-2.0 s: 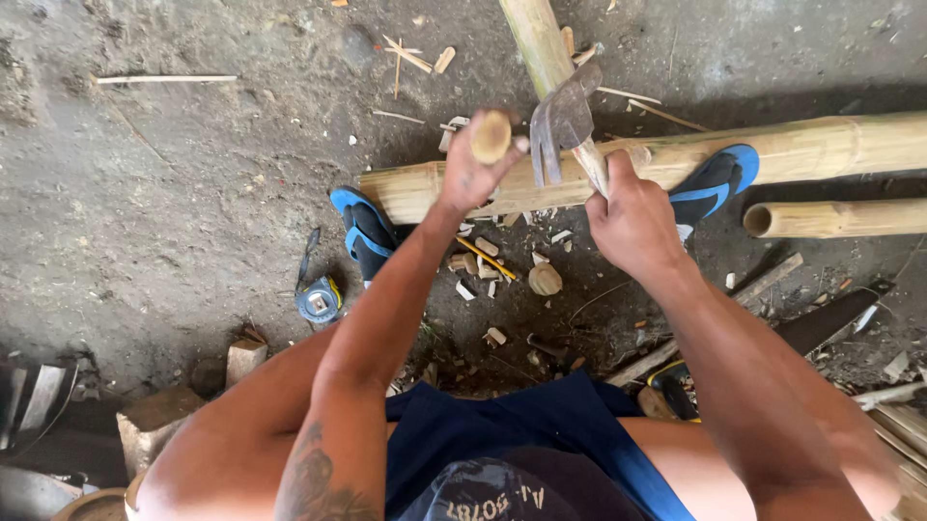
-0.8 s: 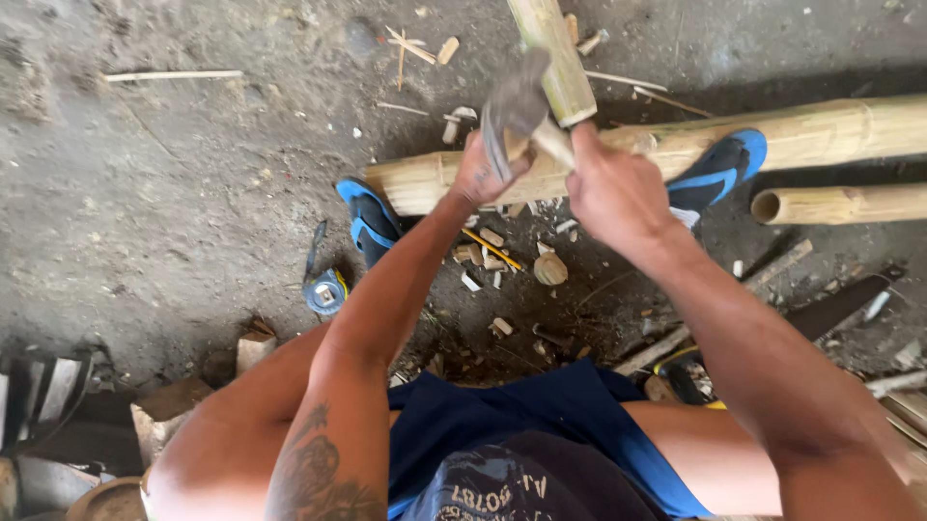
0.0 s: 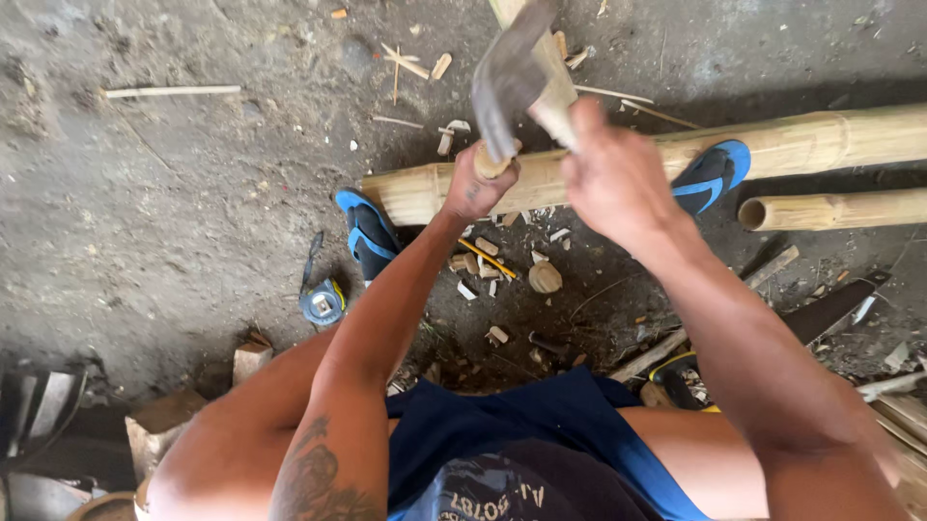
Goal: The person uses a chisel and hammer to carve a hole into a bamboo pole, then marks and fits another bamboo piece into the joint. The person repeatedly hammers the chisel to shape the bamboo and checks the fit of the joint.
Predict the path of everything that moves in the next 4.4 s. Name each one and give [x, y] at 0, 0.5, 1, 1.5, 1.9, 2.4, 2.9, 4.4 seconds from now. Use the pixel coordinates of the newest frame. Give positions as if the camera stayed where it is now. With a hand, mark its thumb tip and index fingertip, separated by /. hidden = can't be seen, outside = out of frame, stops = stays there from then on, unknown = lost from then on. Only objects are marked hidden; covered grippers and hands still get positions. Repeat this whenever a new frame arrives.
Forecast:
claw hammer with wooden handle: [545, 107] [552, 163] [593, 130] [556, 142] [547, 140] [538, 127] [527, 153] [567, 105]
wooden-handled gouge chisel: [488, 168] [456, 129] [519, 131] [499, 146] [501, 153] [488, 158] [457, 128] [478, 175]
left hand: [518, 168]/[516, 146] [488, 113]/[476, 95] [549, 139]/[546, 110] [535, 146]/[533, 125] [533, 153]/[526, 124] [516, 164]/[510, 147] [478, 135]/[461, 115] [506, 181]/[493, 166]
right hand: [581, 161]/[583, 142] [573, 201]/[579, 173] [606, 174]/[609, 160] [579, 178]/[590, 158] [574, 174]/[580, 145] [574, 164]/[577, 131] [549, 191]/[557, 170] [587, 152]/[591, 130]

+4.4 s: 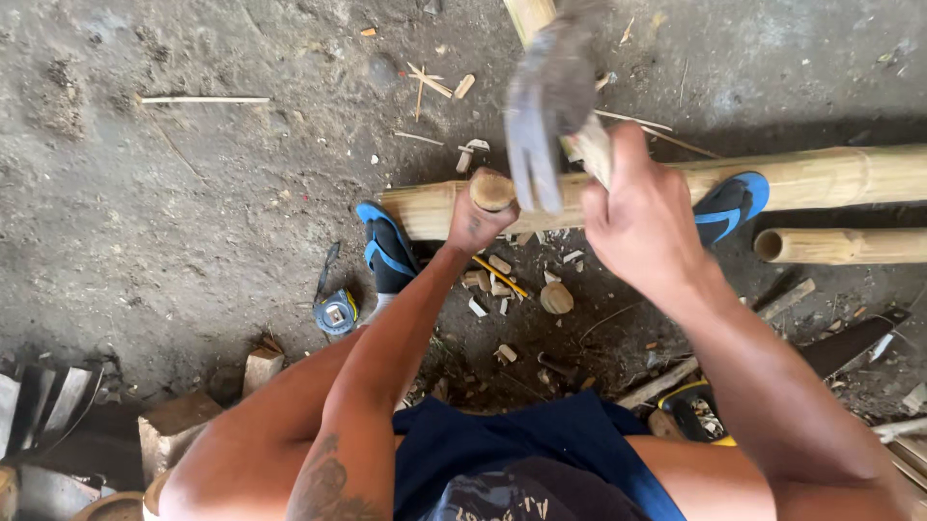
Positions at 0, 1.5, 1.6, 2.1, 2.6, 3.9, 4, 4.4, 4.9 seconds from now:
claw hammer with wooden handle: [585, 139] [604, 257] [602, 271] [596, 280] [594, 291] [582, 253] [534, 246] [585, 281] [572, 302]
wooden-handled gouge chisel: [491, 197] [535, 178] [526, 232] [521, 240] [523, 237] [507, 201] [497, 215] [518, 255] [495, 257]
left hand: [519, 204]/[506, 188] [555, 202]/[556, 155] [541, 263]/[575, 240] [527, 283]/[557, 246] [533, 271]/[549, 226] [531, 229]/[526, 194] [533, 231]/[535, 199] [515, 297]/[548, 268] [486, 300]/[529, 274]
right hand: [604, 186]/[609, 164] [583, 262]/[601, 257] [585, 275]/[599, 264] [581, 293]/[592, 274] [574, 285]/[585, 287] [562, 249]/[560, 251] [536, 252]/[547, 257] [578, 287]/[590, 298] [556, 312]/[574, 308]

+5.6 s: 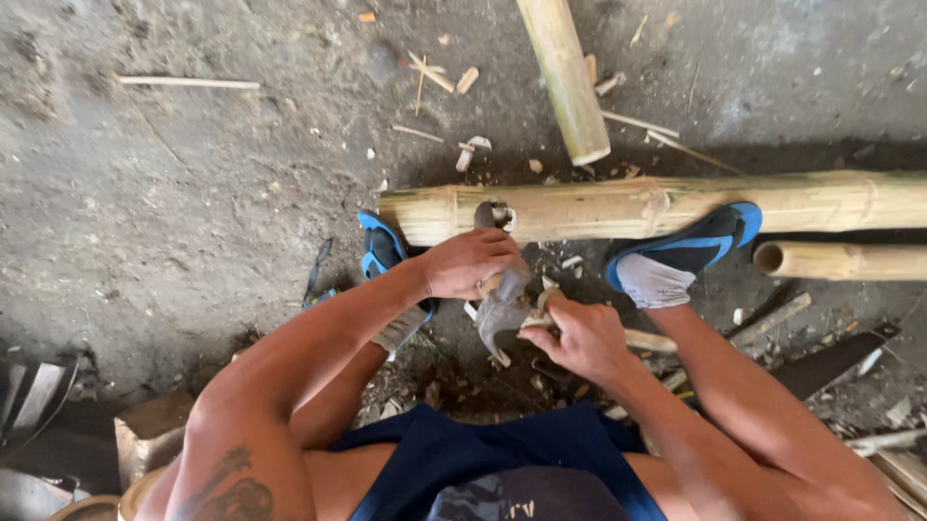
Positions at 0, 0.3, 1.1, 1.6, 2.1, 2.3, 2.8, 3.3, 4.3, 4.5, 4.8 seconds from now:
claw hammer with wooden handle: [533, 318] [534, 307] [542, 333] [528, 309] [517, 338] [516, 333] [503, 283] [505, 341] [506, 341] [500, 309] [532, 232]
wooden-handled gouge chisel: [491, 253] [493, 251] [497, 257] [482, 249] [479, 254] [479, 251] [479, 229] [476, 245] [481, 237] [483, 227] [481, 212]
left hand: [492, 296]/[526, 267] [498, 292]/[523, 248] [497, 286]/[521, 268] [490, 276]/[508, 251] [479, 278]/[501, 263] [474, 279]/[499, 260] [479, 266]/[499, 257] [482, 270]/[494, 254] [477, 267]/[501, 240] [483, 259]/[505, 232] [494, 239]/[517, 201]
right hand: [527, 343]/[562, 332] [521, 326]/[556, 321] [530, 352]/[557, 340] [517, 328]/[555, 320] [508, 359]/[547, 341] [506, 347]/[545, 331] [495, 311]/[526, 302] [497, 358]/[538, 343] [489, 358]/[529, 334] [484, 335]/[524, 317] [520, 253]/[555, 257]

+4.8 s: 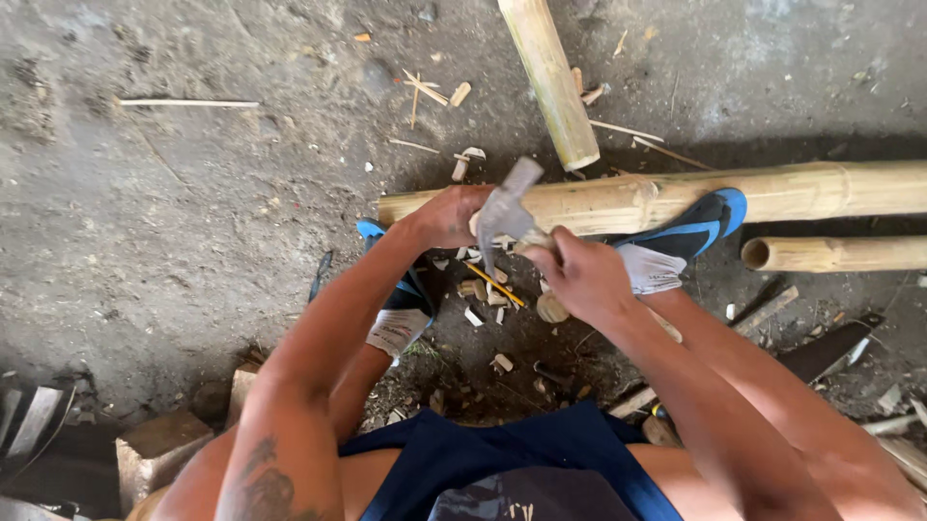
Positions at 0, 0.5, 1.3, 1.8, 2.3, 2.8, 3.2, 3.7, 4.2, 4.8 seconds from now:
claw hammer with wooden handle: [530, 234] [560, 150] [601, 168] [616, 164] [583, 142] [527, 93] [557, 33] [595, 90] [523, 97] [518, 122]
wooden-handled gouge chisel: [478, 220] [486, 149] [500, 165] [507, 114] [500, 123] [500, 116] [507, 92] [475, 123] [505, 140] [482, 134]
left hand: [492, 246]/[512, 208] [508, 173]/[505, 143] [518, 187]/[514, 147] [538, 118]/[522, 84] [535, 132]/[520, 95] [524, 120]/[518, 88] [526, 111]/[518, 79] [503, 130]/[492, 108] [527, 157]/[517, 132] [507, 131]/[488, 99]
right hand: [520, 255]/[552, 258] [568, 181]/[574, 183] [599, 186]/[609, 201] [617, 182]/[617, 206] [572, 157]/[588, 147] [525, 96]/[547, 95] [542, 51]/[552, 57] [595, 109]/[602, 118] [524, 91]/[542, 114] [519, 132]/[535, 144]

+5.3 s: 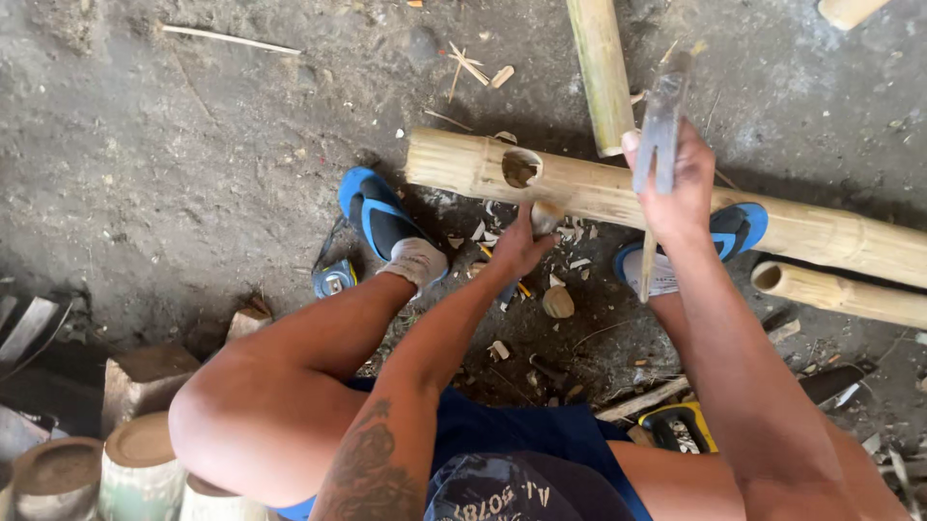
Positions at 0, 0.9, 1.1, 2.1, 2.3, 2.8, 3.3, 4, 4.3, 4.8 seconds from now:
claw hammer with wooden handle: [659, 152] [232, 73] [309, 180] [244, 113] [375, 162] [276, 117] [610, 183] [634, 191] [638, 219] [632, 230]
wooden-handled gouge chisel: [539, 226] [507, 277] stops
long bamboo pole with carved hole: [681, 207] [529, 209] [546, 174] [672, 206] [637, 188] [659, 202] [678, 186] [683, 224] stops
short greenish bamboo tube: [601, 61] [601, 61] [601, 61] [601, 61] [601, 61] [601, 61] [601, 61] [601, 61] [598, 2] [604, 35]
left hand: [554, 238]/[535, 203] [488, 185]/[469, 202] [503, 192]/[494, 202] [492, 184]/[485, 198] [488, 180]/[487, 194] [492, 194]/[488, 204] [472, 215]/[484, 145] [594, 117]/[560, 101] [625, 131]/[571, 108] [587, 205]/[554, 164]
right hand: [624, 135]/[642, 144] [235, 83]/[263, 86] [288, 178]/[287, 166] [271, 140]/[279, 130] [370, 191]/[375, 184] [245, 123]/[263, 134] [571, 174]/[595, 173] [616, 172]/[620, 176] [627, 203]/[635, 187] [614, 191]/[623, 184]

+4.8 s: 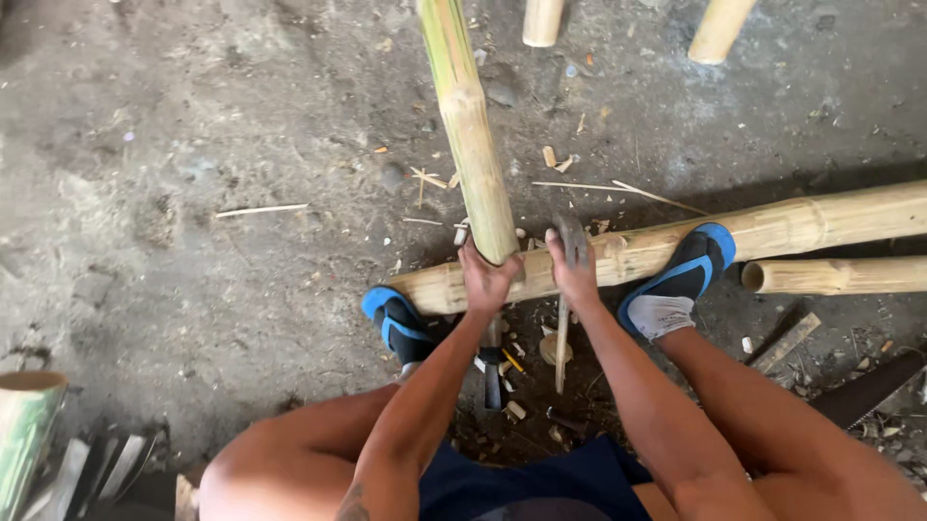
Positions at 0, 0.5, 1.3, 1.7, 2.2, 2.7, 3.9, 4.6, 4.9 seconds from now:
claw hammer with wooden handle: [569, 268] [580, 372] hidden hidden hidden [562, 341] outside stops
short greenish bamboo tube: [466, 119] [431, 201] [452, 228] [457, 253] [459, 258] [464, 241] [482, 259] [633, 315] [464, 184]
left hand: [518, 255]/[480, 226] [478, 243]/[425, 193] [488, 286]/[433, 220] [506, 271]/[432, 179] [514, 262]/[451, 175] [510, 253]/[446, 171] [522, 289]/[476, 192] [600, 305]/[535, 229] [499, 239]/[469, 216]
right hand: [549, 236]/[561, 226] [561, 248]/[566, 254] [726, 311]/[723, 292] [636, 317]/[637, 283] [625, 289]/[633, 255] [579, 303]/[586, 272] [562, 194]/[506, 189] [782, 320]/[715, 251] [494, 285]/[496, 256]

